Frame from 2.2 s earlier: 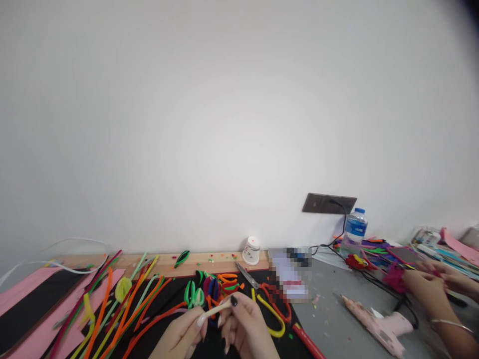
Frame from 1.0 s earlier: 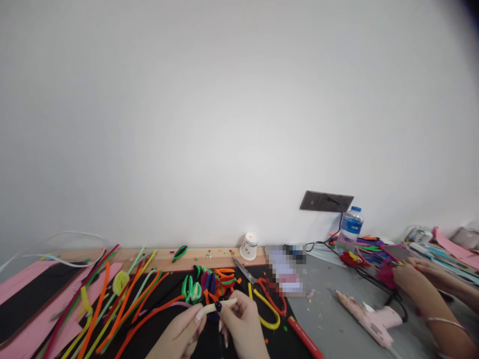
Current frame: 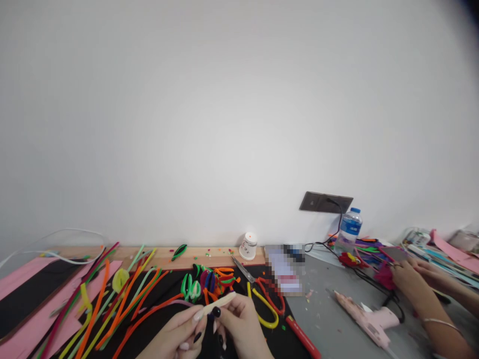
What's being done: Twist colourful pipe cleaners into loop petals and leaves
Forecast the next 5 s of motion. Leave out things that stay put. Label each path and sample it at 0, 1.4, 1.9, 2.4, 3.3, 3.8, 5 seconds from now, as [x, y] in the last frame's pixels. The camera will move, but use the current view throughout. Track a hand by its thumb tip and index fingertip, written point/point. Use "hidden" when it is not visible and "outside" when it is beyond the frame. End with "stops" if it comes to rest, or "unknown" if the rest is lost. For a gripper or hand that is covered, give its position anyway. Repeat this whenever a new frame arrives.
bunch of cream and green pipe cleaners: [213, 307] [194, 286] [210, 301] [212, 306] [210, 311] [208, 321] [203, 338]
left hand: [203, 311]/[200, 330] [186, 292]/[181, 310] [200, 305]/[195, 326] [206, 308]/[205, 329] [206, 307]/[202, 329] [204, 320]/[204, 343] [205, 340]/outside
right hand: [214, 308]/[215, 318] [228, 299]/[229, 300] [224, 294]/[222, 302] [219, 301]/[224, 311] [217, 305]/[213, 314] [208, 319]/[209, 325] [203, 337]/[206, 350]

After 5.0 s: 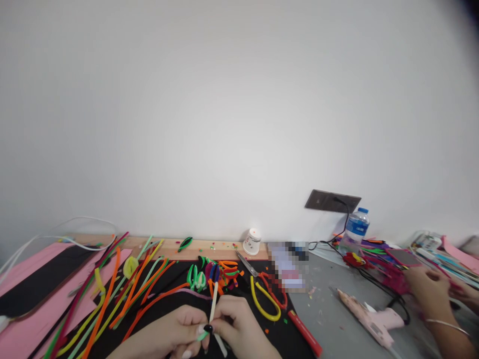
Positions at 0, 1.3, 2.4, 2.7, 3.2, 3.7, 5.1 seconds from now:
bunch of cream and green pipe cleaners: [209, 325] [212, 319] [213, 315] [213, 321] [213, 318] [216, 311] [212, 304]
left hand: [211, 326]/[205, 344] [212, 316]/[210, 334] [214, 304]/[206, 325] [216, 313]/[211, 331] [216, 312]/[212, 333] [218, 309]/[208, 339] [214, 300]/[218, 293]
right hand: [208, 324]/[211, 336] [216, 315]/[217, 332] [221, 318]/[214, 300] [217, 318]/[216, 317] [216, 317]/[221, 328] [213, 307]/[224, 323] [203, 316]/[210, 313]

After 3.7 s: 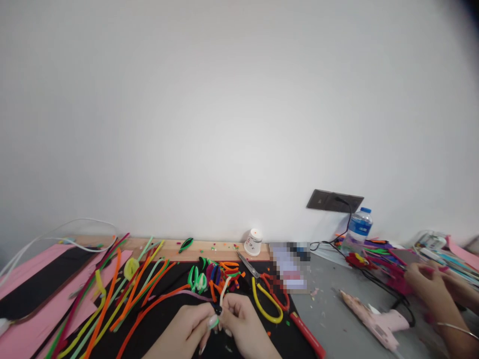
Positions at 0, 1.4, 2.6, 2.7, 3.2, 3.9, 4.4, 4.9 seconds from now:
left hand: [219, 311]/[209, 342] [215, 303]/[219, 295] [216, 312]/[216, 316] [218, 314]/[213, 318] [221, 320]/[212, 324] [221, 317]/[209, 320] [219, 313]/[210, 324] [217, 308]/[210, 318]
right hand: [214, 310]/[225, 326] [204, 318]/[211, 315] [209, 330]/[217, 327] [209, 330]/[219, 327] [211, 327]/[215, 326] [213, 334]/[215, 323] [214, 339]/[215, 326] [212, 317]/[218, 323]

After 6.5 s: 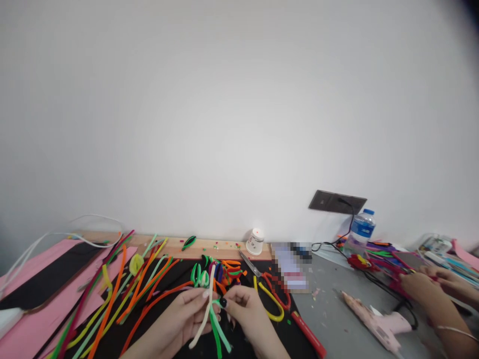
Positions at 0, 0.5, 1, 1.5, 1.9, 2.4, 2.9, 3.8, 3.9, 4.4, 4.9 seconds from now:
bunch of cream and green pipe cleaners: [211, 306] [215, 319] [213, 313] [212, 308] [214, 310] [206, 294] [211, 297] [213, 299] [213, 301] [216, 304] [214, 299]
left hand: [212, 291]/[216, 299] [222, 316]/[213, 316] [219, 310]/[218, 315] [217, 302]/[217, 305] [218, 304]/[218, 305] [207, 286]/[208, 284] [211, 291]/[211, 287] [209, 293]/[212, 286] [210, 295]/[213, 288] [213, 302]/[217, 294] [211, 293]/[213, 286]
right hand: [220, 300]/[224, 309] [225, 293]/[228, 296] [228, 289]/[228, 294] [228, 291]/[235, 302] [233, 291]/[239, 303] [209, 336]/[213, 320] [233, 295]/[235, 308] [231, 289]/[235, 302] [231, 287]/[233, 298] [231, 285]/[234, 295] [232, 287]/[238, 298]

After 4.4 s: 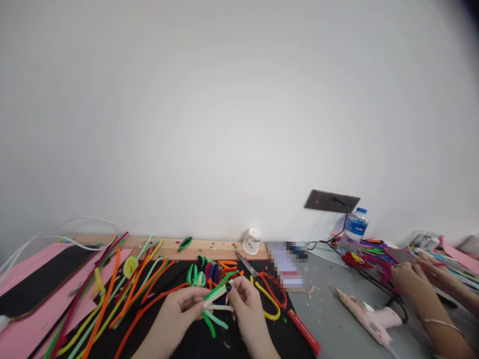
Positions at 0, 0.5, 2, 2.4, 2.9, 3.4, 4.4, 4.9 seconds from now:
bunch of cream and green pipe cleaners: [213, 305] [210, 300] [208, 296] [208, 296] [210, 297] [212, 302] [208, 296] [206, 295]
left hand: [210, 303]/[213, 295] [208, 294]/[210, 287] [204, 290]/[205, 283] [205, 289]/[206, 283] [206, 289]/[208, 283] [208, 301]/[210, 291] [204, 293]/[204, 284] [204, 289]/[204, 280]
right hand: [228, 285]/[231, 296] [228, 288]/[234, 299] [226, 287]/[227, 303] [228, 289]/[230, 306] [228, 287]/[230, 302] [228, 286]/[232, 297] [227, 288]/[228, 303] [222, 296]/[228, 309]

